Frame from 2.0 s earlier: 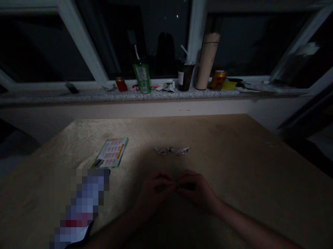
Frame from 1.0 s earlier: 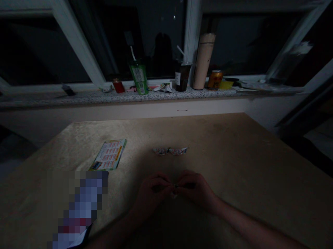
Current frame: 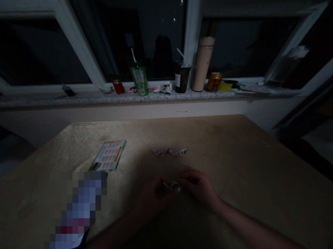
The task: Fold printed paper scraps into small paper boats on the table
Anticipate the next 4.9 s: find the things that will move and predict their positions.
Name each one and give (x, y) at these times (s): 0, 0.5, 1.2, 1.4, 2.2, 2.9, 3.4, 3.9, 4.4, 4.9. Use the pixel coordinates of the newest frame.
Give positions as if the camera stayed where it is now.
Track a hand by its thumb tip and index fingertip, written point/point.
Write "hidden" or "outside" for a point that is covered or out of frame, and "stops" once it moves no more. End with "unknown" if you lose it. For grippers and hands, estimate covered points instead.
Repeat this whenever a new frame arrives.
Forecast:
left hand: (174, 192)/(172, 187) (171, 188)/(165, 183) (169, 182)/(161, 172) (170, 184)/(163, 173) (173, 187)/(171, 192) (177, 192)/(175, 202) (175, 191)/(172, 198) (177, 200)/(177, 207) (174, 190)/(173, 212) (172, 185)/(175, 210)
right hand: (178, 181)/(180, 184) (179, 180)/(181, 182) (177, 183)/(180, 183) (173, 190)/(173, 188) (174, 188)/(177, 191) (176, 187)/(181, 198) (176, 189)/(184, 198) (176, 190)/(179, 200) (177, 195)/(183, 202) (178, 191)/(185, 201)

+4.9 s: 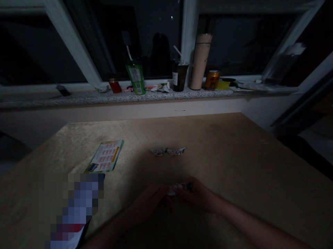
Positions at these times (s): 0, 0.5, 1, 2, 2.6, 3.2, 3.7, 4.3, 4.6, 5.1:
printed paper boat: (176, 188) (174, 192) (171, 191) (173, 188) (174, 176) (172, 182) (171, 183) (170, 182) (169, 181) (170, 177)
left hand: (170, 185)/(173, 209) (170, 185)/(173, 212) (175, 198)/(173, 215) (168, 188)/(173, 202) (165, 179)/(169, 185) (165, 180)/(169, 176) (158, 171)/(166, 172) (157, 173)/(164, 172) stops
right hand: (176, 191)/(183, 201) (174, 187)/(180, 200) (174, 186)/(179, 198) (176, 183)/(181, 196) (187, 169)/(179, 185) (182, 176)/(174, 174) (182, 173)/(177, 174) (183, 175)/(181, 172) stops

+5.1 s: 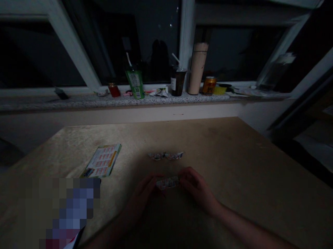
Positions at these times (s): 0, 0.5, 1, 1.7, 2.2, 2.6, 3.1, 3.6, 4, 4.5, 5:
printed paper boat: (168, 183) (168, 186) (171, 177) (189, 158) (189, 155) (193, 153) (193, 155) (191, 154) (190, 155) (190, 160) (190, 160)
left hand: (155, 178)/(161, 177) (158, 179)/(164, 180) (157, 179)/(163, 175) (163, 187)/(169, 182) (181, 177)/(177, 160) (193, 168)/(184, 152) (196, 171)/(188, 154) (194, 175)/(189, 158) (193, 177)/(190, 159) (185, 190)/(189, 173) (169, 206)/(175, 187)
right hand: (180, 180)/(180, 179) (177, 184)/(179, 182) (183, 177)/(184, 176) (197, 157)/(196, 157) (197, 156)/(196, 155) (200, 153)/(198, 153) (197, 155)/(194, 154) (198, 154)/(195, 153) (199, 154)/(196, 152) (203, 153)/(200, 154) (190, 170)/(185, 167)

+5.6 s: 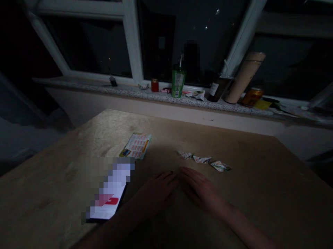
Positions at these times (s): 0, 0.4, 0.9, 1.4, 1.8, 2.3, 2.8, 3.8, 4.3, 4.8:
printed paper sheet: (136, 146) (136, 146) (136, 146) (137, 147) (136, 148) (142, 152) (164, 172) (199, 201) (201, 204) (201, 202)
left hand: (174, 193)/(181, 182) (163, 181)/(168, 176) (149, 164)/(151, 162) (146, 165)/(144, 149) (146, 167)/(143, 152) (148, 165)/(150, 152) (169, 197)/(170, 171) (186, 226)/(196, 198) (183, 224)/(195, 197) (186, 226)/(199, 197)
right hand: (187, 189)/(179, 177) (170, 180)/(163, 169) (153, 170)/(148, 159) (150, 165)/(142, 149) (146, 163)/(140, 156) (155, 165)/(149, 163) (175, 191)/(170, 187) (208, 236)/(201, 217) (209, 242)/(201, 188) (210, 235)/(201, 188)

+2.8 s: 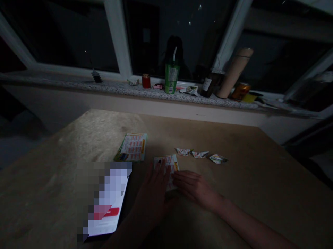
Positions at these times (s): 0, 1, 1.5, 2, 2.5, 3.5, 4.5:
printed paper sheet: (166, 172) (204, 195) (206, 199) (207, 196) (202, 189) (203, 186) (202, 186)
left hand: (172, 196)/(171, 170) (192, 222)/(199, 193) (189, 221)/(199, 193) (192, 222)/(203, 192) (183, 207)/(192, 179) (192, 230)/(198, 190) (193, 227)/(199, 190)
right hand: (179, 190)/(172, 186) (216, 228)/(206, 210) (217, 233)/(204, 182) (217, 226)/(204, 183) (211, 199)/(204, 190) (206, 177)/(203, 178) (204, 178)/(199, 176)

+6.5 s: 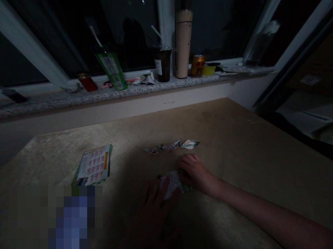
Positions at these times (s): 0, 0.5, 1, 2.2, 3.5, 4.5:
printed paper sheet: (174, 184) (172, 184) (175, 184) (173, 184) (176, 184) (184, 209)
left hand: (178, 230)/(180, 191) (181, 231)/(179, 190) (178, 228)/(177, 189) (174, 223)/(172, 202) (180, 226)/(181, 197) (178, 223)/(184, 209)
right hand: (180, 174)/(178, 172) (188, 222)/(173, 188) (192, 231)/(179, 192) (179, 239)/(174, 195) (185, 221)/(177, 193) (205, 231)/(183, 212)

